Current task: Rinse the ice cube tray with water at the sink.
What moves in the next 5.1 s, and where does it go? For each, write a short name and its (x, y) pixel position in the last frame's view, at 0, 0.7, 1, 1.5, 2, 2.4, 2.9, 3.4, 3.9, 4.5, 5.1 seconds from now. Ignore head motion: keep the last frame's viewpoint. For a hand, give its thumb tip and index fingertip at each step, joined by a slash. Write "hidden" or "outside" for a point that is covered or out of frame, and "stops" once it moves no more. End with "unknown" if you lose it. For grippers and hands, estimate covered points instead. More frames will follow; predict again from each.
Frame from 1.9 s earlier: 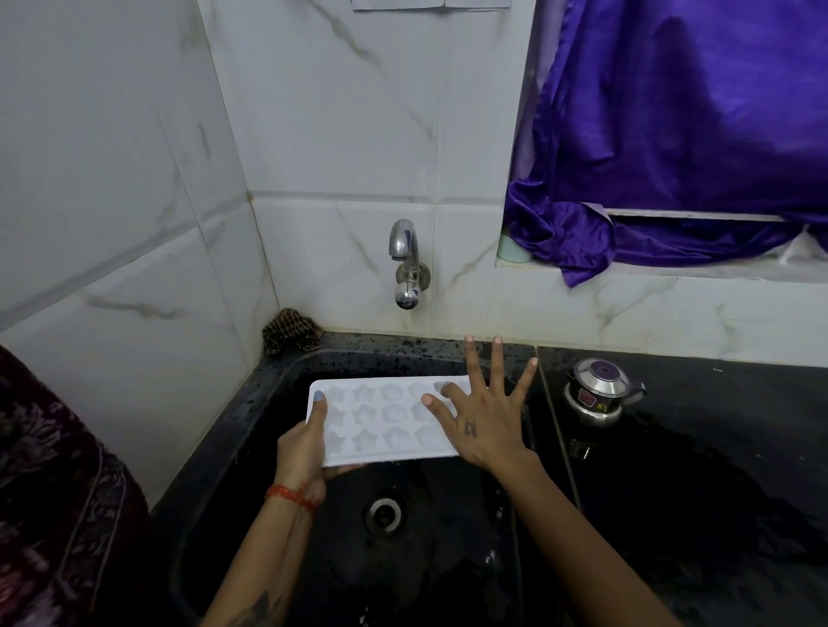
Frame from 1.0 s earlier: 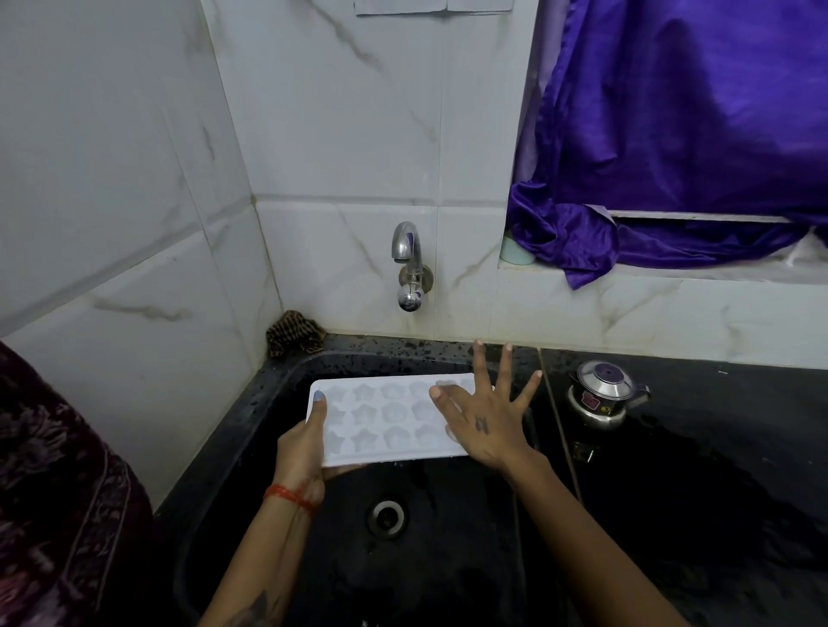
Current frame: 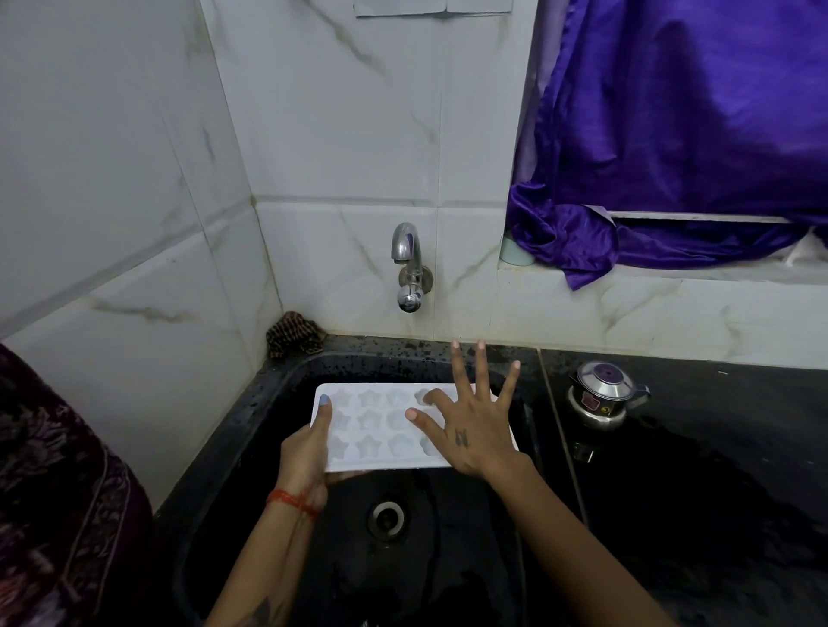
white ice cube tray: (414, 424) (418, 426) (419, 424) (419, 424) (420, 422) (422, 424) (422, 428) (426, 430) (426, 430) (430, 432) (434, 435)
left hand: (333, 395)/(349, 418) (336, 395)/(352, 419) (337, 396)/(351, 419) (336, 394)/(353, 415) (338, 390)/(355, 411) (340, 392)/(356, 414) (341, 394)/(356, 416) (347, 399)/(363, 420) (345, 399)/(362, 420) (348, 397)/(364, 418) (352, 396)/(367, 419)
right hand: (406, 409)/(415, 397) (405, 414)/(417, 398) (410, 393)/(410, 399) (403, 404)/(416, 399) (380, 402)/(385, 395) (379, 415)/(395, 398) (383, 396)/(388, 405) (385, 398)/(392, 403) (389, 408)/(401, 404) (364, 403)/(371, 403) (363, 393)/(375, 410)

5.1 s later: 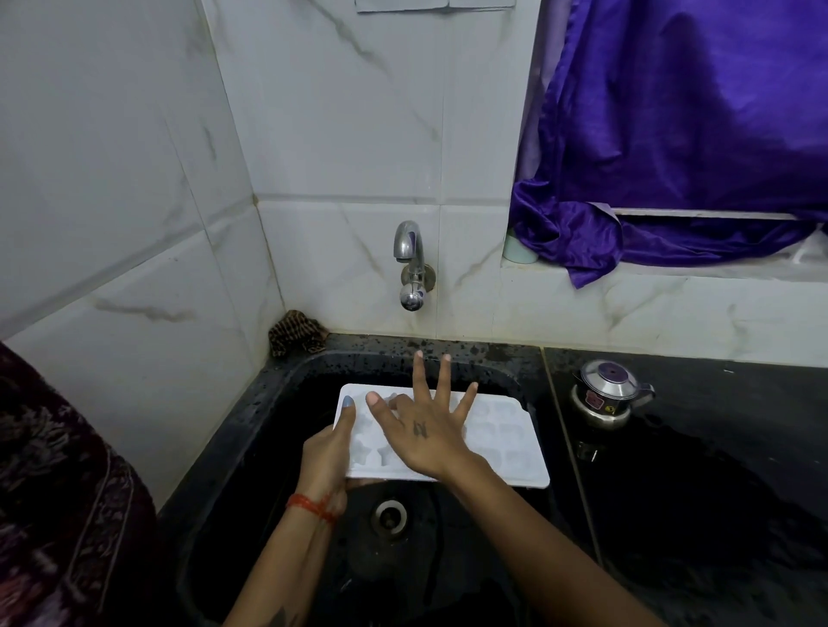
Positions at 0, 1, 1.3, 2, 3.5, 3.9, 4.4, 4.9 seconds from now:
white ice cube tray: (437, 434) (439, 435) (437, 436) (440, 436) (401, 418) stops
left hand: (354, 396)/(370, 418) (350, 397)/(372, 419) (347, 397)/(373, 419) (351, 399)/(376, 420) (319, 389)/(340, 411) stops
right hand: (365, 393)/(378, 410) (357, 414)/(360, 405) (348, 420)/(354, 410) (349, 420)/(357, 412) (457, 413)/(472, 416) (454, 412)/(458, 409) (457, 414)/(464, 409) (460, 411)/(471, 413)

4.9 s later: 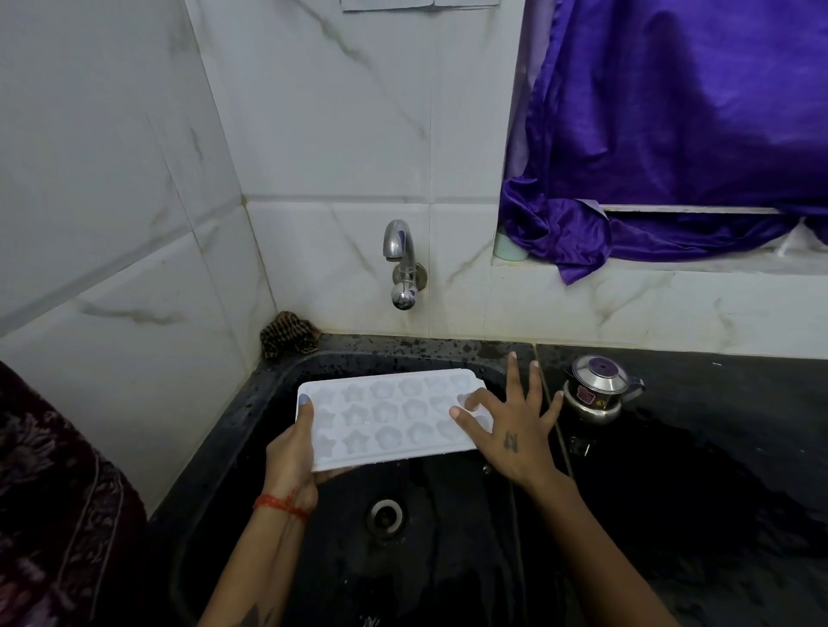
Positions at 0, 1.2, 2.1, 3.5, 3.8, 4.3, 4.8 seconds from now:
right hand: (452, 408)/(463, 410) (428, 421)/(427, 408) (432, 422)/(434, 419) (434, 419)/(423, 421) (411, 422)/(407, 414) (409, 428)/(414, 413) (412, 428)/(421, 417)

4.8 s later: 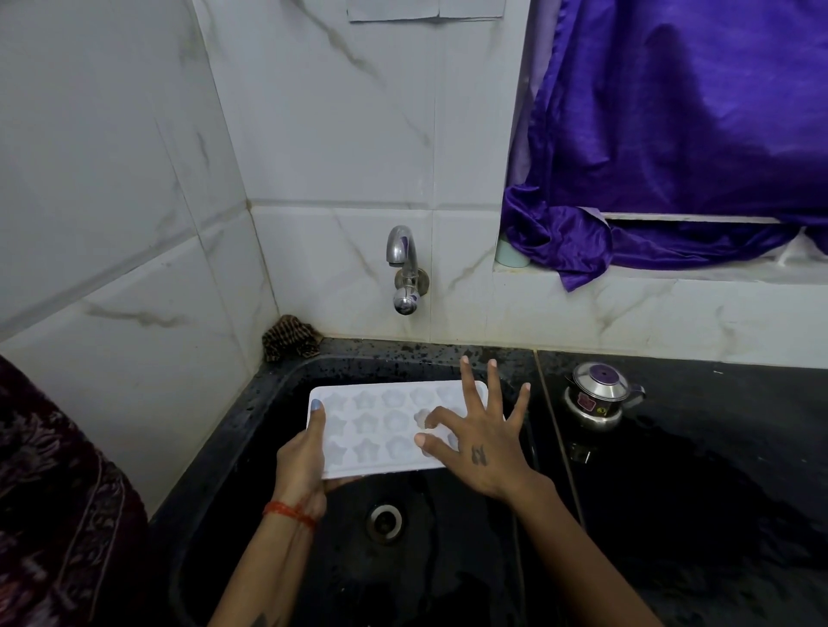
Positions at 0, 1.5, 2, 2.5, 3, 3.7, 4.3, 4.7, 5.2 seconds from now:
white ice cube tray: (409, 427) (416, 430) (417, 430) (419, 431) (422, 430) (427, 435) stops
left hand: (325, 398)/(345, 418) (329, 400)/(351, 419) (330, 402)/(353, 420) (332, 403)/(354, 422) (335, 402)/(358, 421) (341, 406)/(365, 426) stops
right hand: (414, 432)/(422, 422) (384, 436)/(391, 422) (385, 439)/(398, 431) (388, 441)/(389, 432) (379, 429)/(381, 412) (363, 443)/(377, 436) stops

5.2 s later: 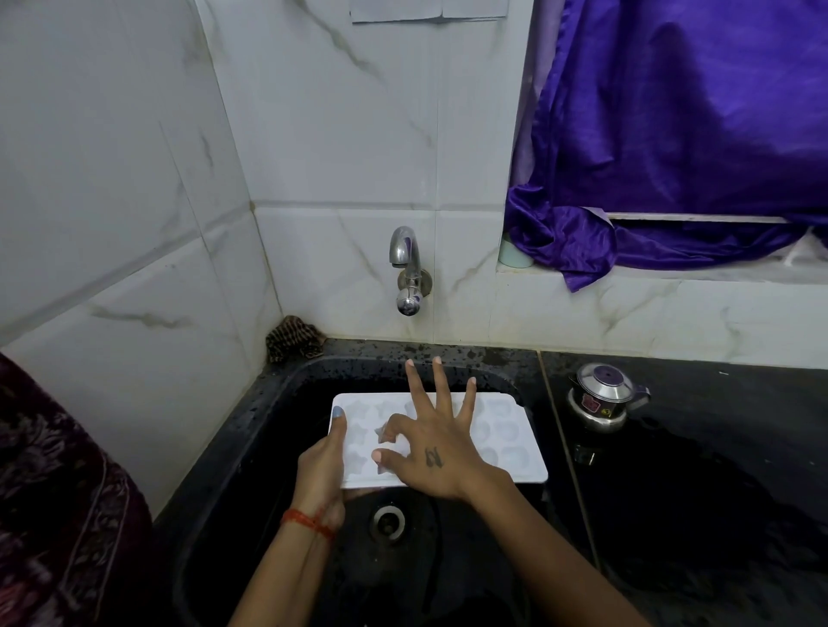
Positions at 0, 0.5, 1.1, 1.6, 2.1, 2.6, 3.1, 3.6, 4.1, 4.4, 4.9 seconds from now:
white ice cube tray: (435, 438) (433, 440) (434, 443) (436, 443) (427, 438) (398, 424) stops
left hand: (345, 406)/(369, 427) (344, 408)/(368, 429) (344, 409)/(368, 431) (347, 409)/(372, 432) (340, 410)/(362, 428) (313, 401)/(336, 419) (301, 397)/(324, 418) stops
right hand: (369, 449)/(380, 441) (349, 447)/(341, 433) (350, 451)/(344, 439) (349, 452)/(351, 445) (351, 450)/(349, 436) (454, 422)/(466, 413) (450, 428)/(453, 438) (454, 427)/(455, 429) (455, 431)/(466, 444) (451, 428)/(451, 430) (458, 430)/(466, 440)

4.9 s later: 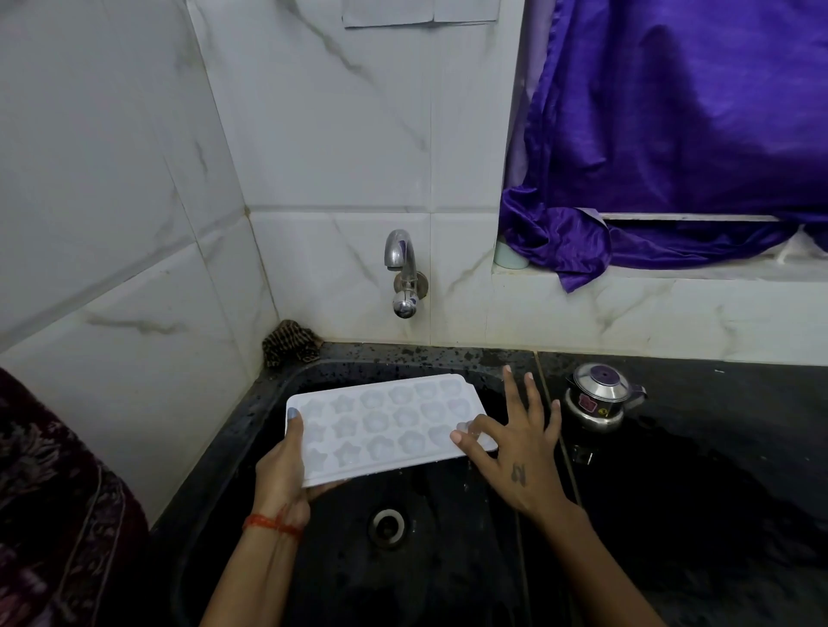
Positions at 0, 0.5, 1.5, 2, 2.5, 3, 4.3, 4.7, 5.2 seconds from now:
right hand: (455, 432)/(463, 442) (430, 438)/(429, 434) (426, 454)/(432, 460) (429, 446)/(435, 442) (430, 450)/(444, 449) (404, 447)/(403, 442) (407, 450)/(420, 454) (404, 450)/(402, 454) (382, 450)/(385, 446)

